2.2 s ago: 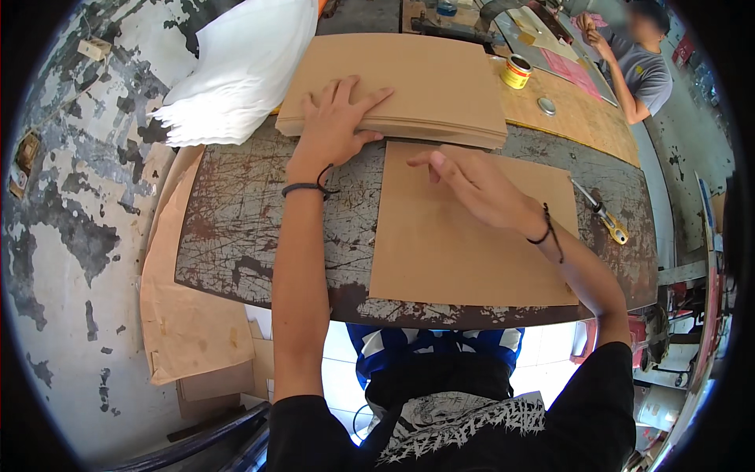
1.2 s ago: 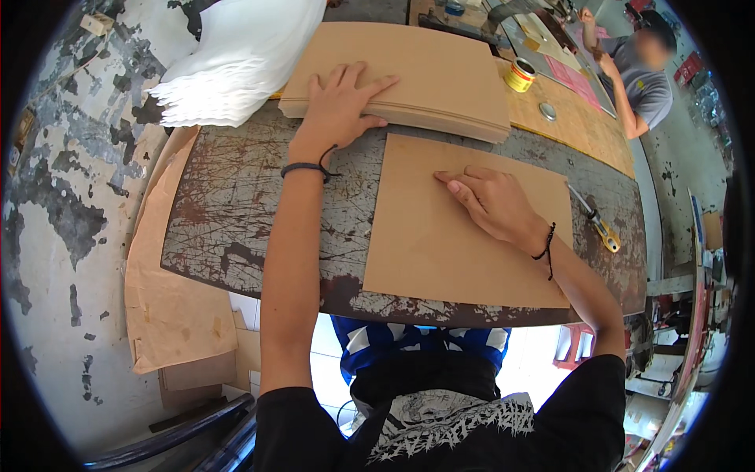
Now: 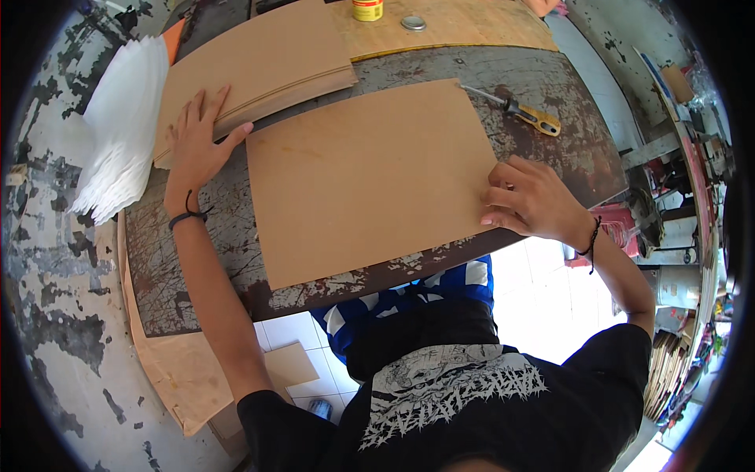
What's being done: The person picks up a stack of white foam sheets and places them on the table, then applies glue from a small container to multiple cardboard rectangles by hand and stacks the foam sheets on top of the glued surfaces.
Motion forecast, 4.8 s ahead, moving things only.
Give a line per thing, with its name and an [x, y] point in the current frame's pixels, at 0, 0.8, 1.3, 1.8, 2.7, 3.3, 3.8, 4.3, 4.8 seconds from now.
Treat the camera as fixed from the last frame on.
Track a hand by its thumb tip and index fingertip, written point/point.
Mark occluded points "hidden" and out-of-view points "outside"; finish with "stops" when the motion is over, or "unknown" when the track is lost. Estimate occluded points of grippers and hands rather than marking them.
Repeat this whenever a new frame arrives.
left hand: [250, 126]/[226, 87] [437, 251]/[459, 236] [428, 240]/[455, 220] [437, 252]/[470, 220] [438, 247]/[471, 216] [435, 244]/[472, 214] [442, 255]/[464, 220] [448, 269]/[450, 222] [449, 272]/[448, 226]
right hand: [486, 225]/[494, 205] [499, 196]/[510, 169] [394, 5]/outside [373, 16]/[375, 3] outside unknown

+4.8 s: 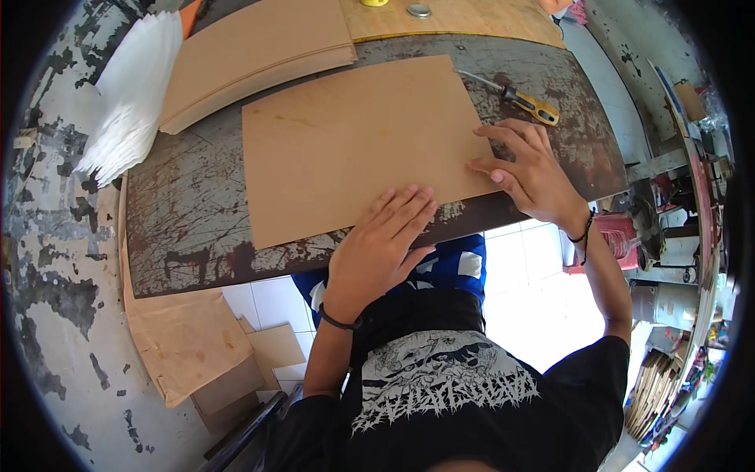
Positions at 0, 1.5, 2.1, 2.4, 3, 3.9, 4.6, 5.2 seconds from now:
white foam sheet: [137, 80] [137, 80] [137, 80] [136, 73] [98, 34] [369, 142] [370, 173] [371, 166]
left hand: [434, 251]/[436, 202] [436, 252]/[439, 205] [403, 245]/[405, 207] [135, 105]/[117, 80] unknown
right hand: [490, 175]/[478, 164] [449, 114]/[444, 103] [443, 127]/[439, 110] [470, 124]/[462, 109] [468, 104]/[454, 84] [457, 78]/[463, 61] [457, 110]/[473, 81] [449, 110]/[447, 81]

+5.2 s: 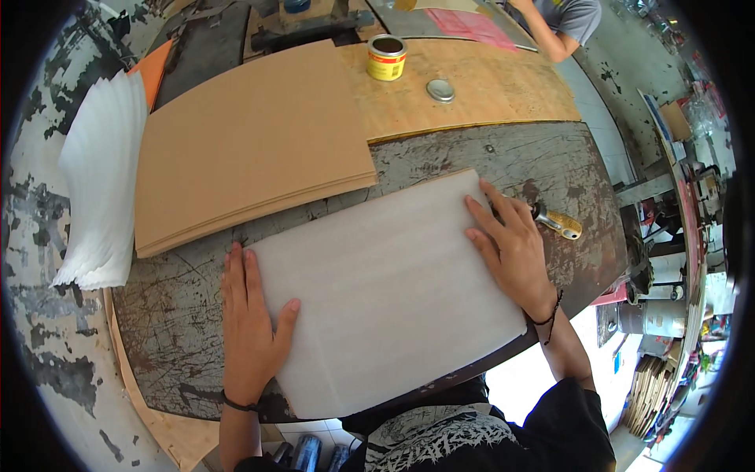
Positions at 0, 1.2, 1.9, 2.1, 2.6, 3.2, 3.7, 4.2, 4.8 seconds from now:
white foam sheet: [387, 293] [366, 311] [395, 289] [400, 292] [388, 288] [384, 292] [381, 287] [383, 285] [375, 265]
left hand: [289, 302]/[247, 253] [308, 291]/[267, 239] [305, 276]/[262, 234] [297, 279]/[260, 235] [298, 284]/[257, 238] [311, 287]/[282, 236] [309, 275]/[278, 227] [267, 286]/[234, 277] [255, 255]/[226, 245]
right hand: [472, 232]/[473, 198] [349, 411]/[309, 388] [336, 412]/[302, 381] [389, 384]/[364, 348] [468, 321]/[455, 280] [439, 252]/[437, 205] [420, 238]/[416, 184] [489, 240]/[498, 201] [468, 191]/[473, 173]

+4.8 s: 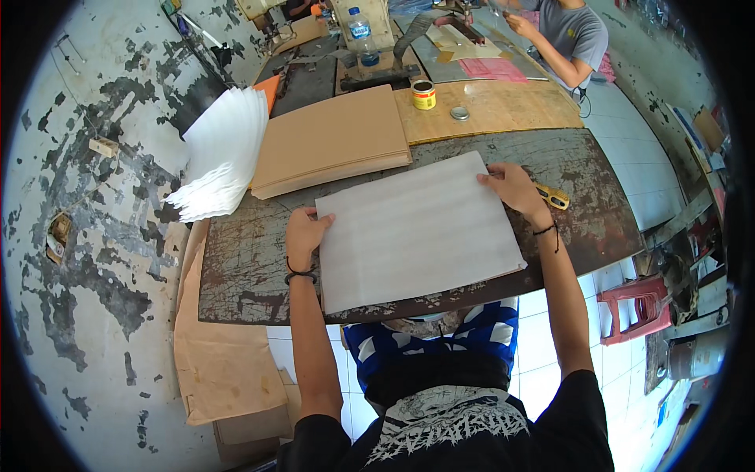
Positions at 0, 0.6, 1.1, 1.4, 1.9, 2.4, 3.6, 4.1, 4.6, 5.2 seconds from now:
brown cardboard sheet: hidden hidden [239, 284] [252, 283] [258, 274] [265, 278] [262, 276] [247, 274] stops
white foam sheet: [415, 234] [374, 217] [249, 325] hidden hidden hidden hidden hidden hidden hidden
left hand: [331, 217]/[311, 212] [269, 215]/[269, 202] [166, 306]/[162, 299] [199, 317]/[196, 311] [201, 316]/[199, 295] [205, 288]/[201, 285] [200, 284]/[194, 278] [319, 232]/[303, 213] [319, 229]/[307, 216] [317, 223]/[304, 212]
right hand: [480, 178]/[489, 171] [484, 159]/[481, 147] [286, 279]/[271, 275] [314, 295]/[305, 299] [322, 303]/[311, 299] [318, 323]/[301, 297] [309, 308]/[299, 288] [323, 219]/[324, 209] [323, 213]/[324, 209] [326, 208]/[325, 205]

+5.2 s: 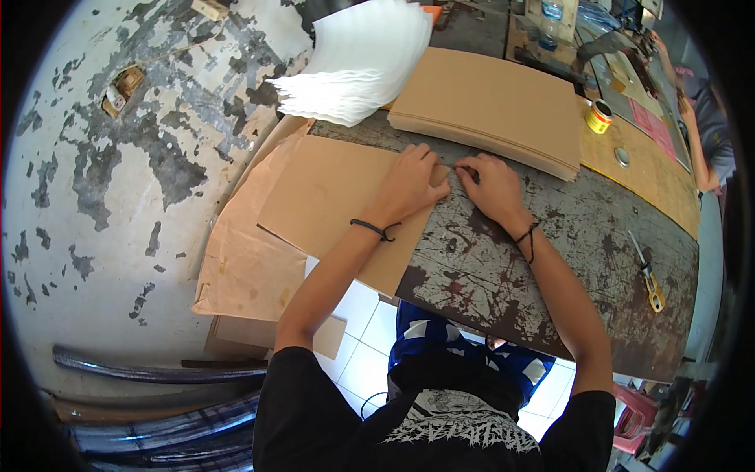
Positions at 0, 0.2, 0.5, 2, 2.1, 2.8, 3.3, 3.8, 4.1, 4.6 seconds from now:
brown cardboard sheet: [491, 101] [491, 101] [491, 101] [491, 101] [491, 101] [493, 99] [499, 98] [490, 99] [506, 88] [497, 90]
left hand: [445, 183]/[435, 164] [443, 175]/[433, 157] [447, 173]/[436, 156] [430, 176]/[428, 159] [426, 176]/[425, 160] [479, 144]/[479, 114] [486, 136]/[487, 114] [494, 142]/[483, 120] [498, 129]/[492, 109] [484, 116]/[494, 105]
right hand: [462, 172]/[460, 168] [461, 170]/[459, 166] [449, 191]/[447, 181] [407, 262]/[410, 252] [461, 197]/[462, 190] [548, 127]/[558, 132] [553, 114]/[553, 113] [565, 109]/[569, 96] [579, 122]/[574, 124] [581, 114]/[565, 133]

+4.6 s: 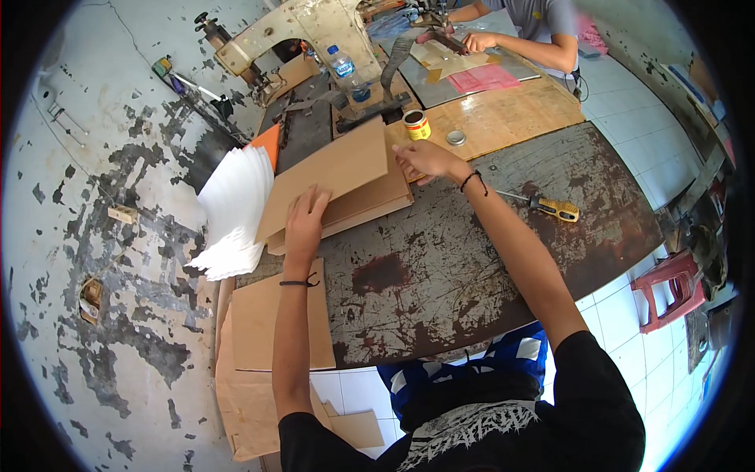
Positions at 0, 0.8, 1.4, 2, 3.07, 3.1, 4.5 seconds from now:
brown cardboard sheet: [328, 177] [471, 302] [455, 270] stops
yellow-handled screwdriver: [545, 205] [545, 205] [536, 165] [526, 138] [470, 128] [470, 128] hidden
left hand: [324, 208]/[324, 196] [459, 372]/[470, 342] [468, 347]/[453, 314] [469, 342]/[452, 311] [461, 341]/[452, 321] [460, 341]/[451, 322] [460, 338]/[438, 316]
right hand: [391, 143]/[398, 163] [543, 223]/[543, 205] [541, 172]/[539, 160] [529, 146]/[534, 129] [471, 133]/[484, 128] [470, 134]/[483, 129] [424, 137]/[418, 121]

